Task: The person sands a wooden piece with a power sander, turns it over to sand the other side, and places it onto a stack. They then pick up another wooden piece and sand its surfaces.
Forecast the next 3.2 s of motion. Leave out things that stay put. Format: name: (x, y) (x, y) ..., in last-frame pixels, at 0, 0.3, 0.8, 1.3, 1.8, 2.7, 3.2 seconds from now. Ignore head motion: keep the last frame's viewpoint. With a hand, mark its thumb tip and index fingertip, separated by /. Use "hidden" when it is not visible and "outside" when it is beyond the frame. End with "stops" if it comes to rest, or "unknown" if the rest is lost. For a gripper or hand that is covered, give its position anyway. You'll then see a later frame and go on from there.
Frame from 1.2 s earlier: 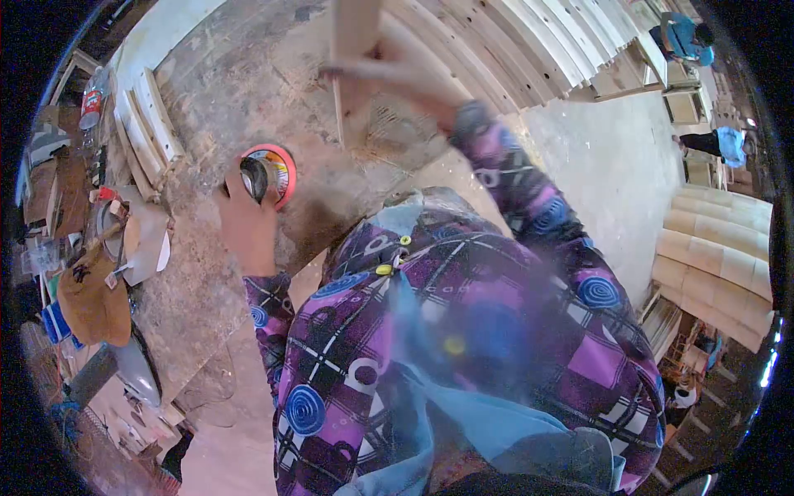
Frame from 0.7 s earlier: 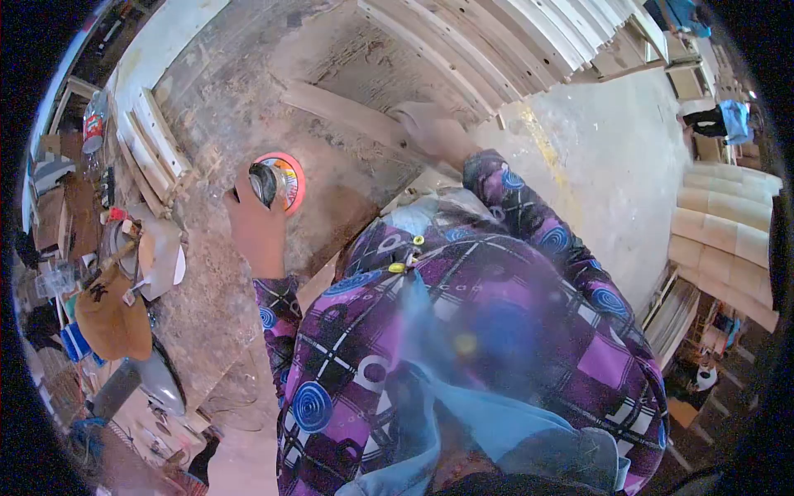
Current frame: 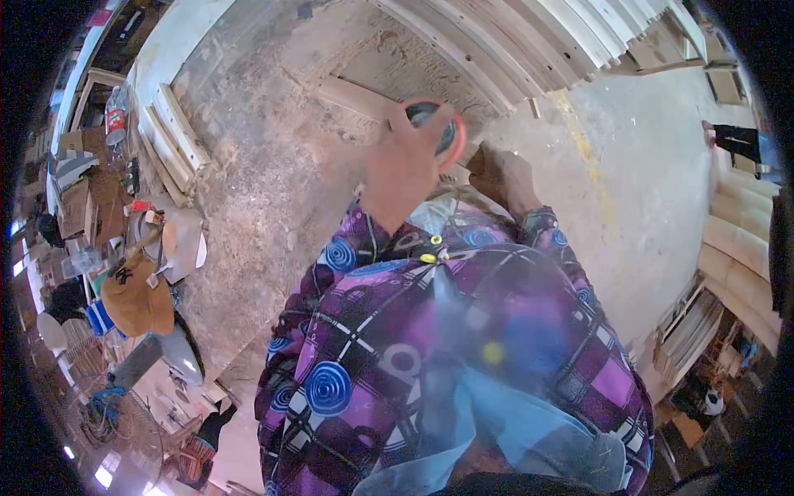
power sander with orange pad: (431, 130) (333, 75) (362, 82) (358, 115) (406, 117) (288, 104) (259, 170)
curved wooden slat: (370, 104) (403, 120) (407, 123) (404, 125) (431, 132) (399, 122) (426, 113)
left hand: (423, 140)/(416, 100) (337, 76)/(318, 45) (356, 91)/(346, 61) (358, 131)/(351, 84) (403, 138)/(402, 92) (299, 111)/(278, 77) (330, 135)/(304, 99)
right hand: (468, 175)/(480, 163) (475, 173)/(485, 150) (472, 165)/(479, 161) (472, 165)/(480, 159) (470, 172)/(482, 156) (476, 169)/(484, 142) (489, 137)/(473, 147)

